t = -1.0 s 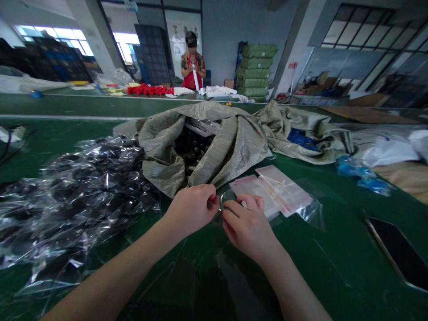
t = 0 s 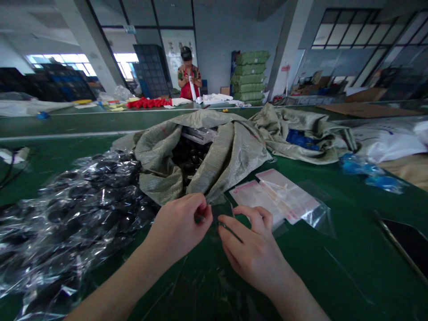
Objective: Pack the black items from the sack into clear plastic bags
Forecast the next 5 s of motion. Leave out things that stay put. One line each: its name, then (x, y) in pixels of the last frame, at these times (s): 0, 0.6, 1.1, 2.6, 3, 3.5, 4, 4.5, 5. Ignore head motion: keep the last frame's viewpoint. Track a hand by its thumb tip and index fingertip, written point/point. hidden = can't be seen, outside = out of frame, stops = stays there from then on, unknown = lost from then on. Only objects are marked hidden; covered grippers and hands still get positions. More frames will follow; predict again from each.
clear plastic bag: (215, 213) (192, 189) (195, 190) (200, 191) (202, 193) (201, 191) (203, 193) (204, 194) (226, 190)
round black item: (211, 230) (211, 230) (219, 202) (218, 211) (218, 212) (218, 211) (216, 211) (216, 212) (229, 203)
left hand: (206, 208)/(199, 217) (189, 195)/(185, 198) (198, 199)/(195, 198) (214, 206)/(208, 207) (216, 206)/(209, 208) (215, 205)/(210, 208) (213, 203)/(209, 207) (215, 207)/(211, 209) (231, 224)/(215, 232)
right hand: (226, 236)/(219, 233) (222, 223)/(215, 209) (227, 207)/(229, 196) (222, 217)/(222, 200) (222, 214)/(224, 202) (218, 216)/(222, 199) (223, 214)/(221, 199) (227, 212)/(221, 200) (231, 205)/(235, 192)

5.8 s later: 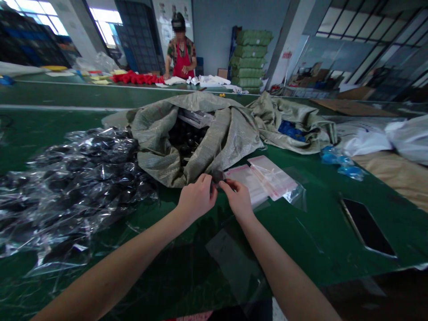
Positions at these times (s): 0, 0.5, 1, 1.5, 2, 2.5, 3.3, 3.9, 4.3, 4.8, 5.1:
clear plastic bag: (218, 173) (218, 170) (221, 165) (222, 164) (223, 167) (207, 179) (213, 199) (210, 188) (205, 192) (202, 192) (201, 191)
round black item: (217, 177) (217, 175) (217, 173) (219, 172) (220, 173) (206, 181) (214, 199) (209, 190) (205, 194) (202, 193) (201, 191)
left hand: (214, 186)/(210, 183) (214, 184)/(209, 186) (212, 183)/(207, 185) (208, 180)/(205, 184) (217, 191)/(215, 193) (214, 169)/(206, 178) (209, 209)/(208, 203) (202, 186)/(201, 190) (201, 187)/(199, 189) (197, 183)/(194, 186) (195, 183)/(193, 185)
right hand: (220, 181)/(222, 182) (223, 180)/(220, 183) (222, 181)/(218, 182) (223, 181)/(220, 182) (223, 180)/(219, 183) (222, 176)/(218, 177) (220, 186)/(220, 190) (220, 191)/(218, 188) (217, 187)/(214, 183) (211, 187)/(210, 188) (211, 188)/(211, 188)

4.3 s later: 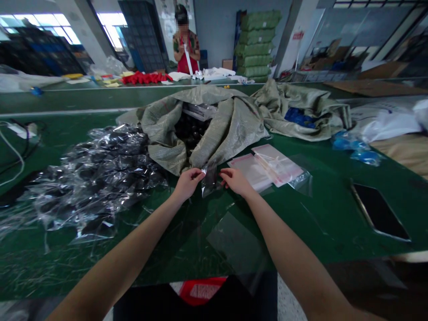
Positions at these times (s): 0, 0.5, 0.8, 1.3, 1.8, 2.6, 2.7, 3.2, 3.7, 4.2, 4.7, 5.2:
left hand: (205, 174)/(205, 177) (201, 170)/(199, 173) (199, 169)/(198, 172) (201, 170)/(201, 172) (201, 173)/(202, 174) (202, 173)/(203, 177) (202, 172)/(202, 177) (200, 166)/(200, 171) (201, 166)/(200, 170) (225, 168)/(224, 167) stops

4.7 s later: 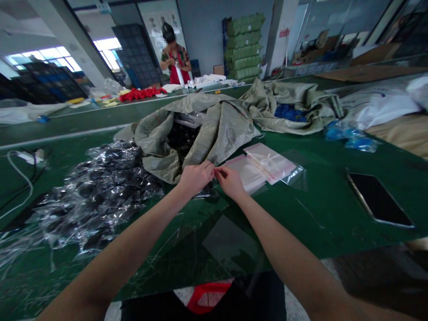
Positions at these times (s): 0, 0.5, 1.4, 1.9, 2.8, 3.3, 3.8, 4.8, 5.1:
left hand: (212, 170)/(210, 171) (213, 173)/(212, 171) (207, 167)/(206, 167) (163, 156)/(156, 161) (196, 183)/(196, 184) (195, 182)/(196, 180) unknown
right hand: (216, 172)/(212, 173) (217, 172)/(211, 173) (216, 174)/(213, 175) (219, 168)/(218, 169) (216, 180)/(215, 178) (217, 180)/(214, 179) (217, 179)/(215, 179) (219, 171)/(220, 173) (219, 179)/(222, 174)

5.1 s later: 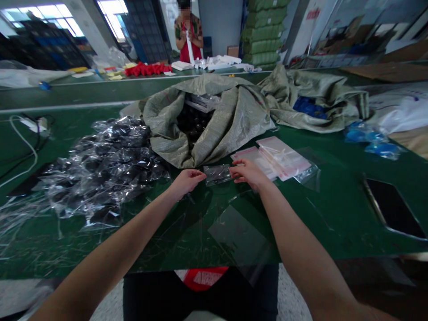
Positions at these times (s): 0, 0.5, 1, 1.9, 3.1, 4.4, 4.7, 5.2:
clear plastic bag: hidden hidden hidden hidden (252, 160) (228, 161) (227, 161) (225, 162)
left hand: (208, 176)/(206, 179) (208, 177)/(206, 179) (211, 176)/(208, 178) (210, 171)/(206, 174) (200, 136)/(195, 135) (216, 150)/(216, 153) (224, 158)/(226, 157) (226, 162)/(225, 155)
right hand: (230, 170)/(233, 164) (230, 173)/(232, 165) (229, 173)/(231, 168) (223, 169)/(227, 168) (241, 165)/(248, 162) (237, 154)/(241, 149) (229, 154)/(230, 151) (231, 154)/(224, 154)

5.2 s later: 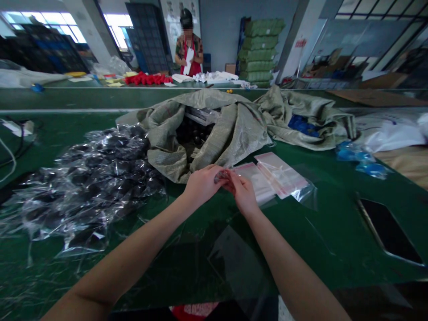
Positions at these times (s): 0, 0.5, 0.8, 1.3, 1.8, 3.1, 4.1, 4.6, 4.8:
clear plastic bag: (224, 179) (225, 180) (227, 181) (229, 181) (219, 175) (203, 162) (211, 165) (208, 164) (211, 165)
round black item: hidden hidden hidden hidden (221, 180) (223, 176) stops
left hand: (226, 180)/(224, 172) (224, 181)/(224, 178) (218, 174)/(216, 175) (218, 177)/(216, 179) (207, 169)/(204, 172) (211, 173)/(210, 172) (220, 177)/(219, 176) (214, 171)/(214, 171) (216, 171)/(218, 169)
right hand: (231, 173)/(223, 171) (227, 178)/(222, 171) (233, 179)/(231, 175) (238, 180)/(238, 186) (226, 183)/(226, 180) (220, 184)/(227, 171) (231, 172)/(228, 175) stops

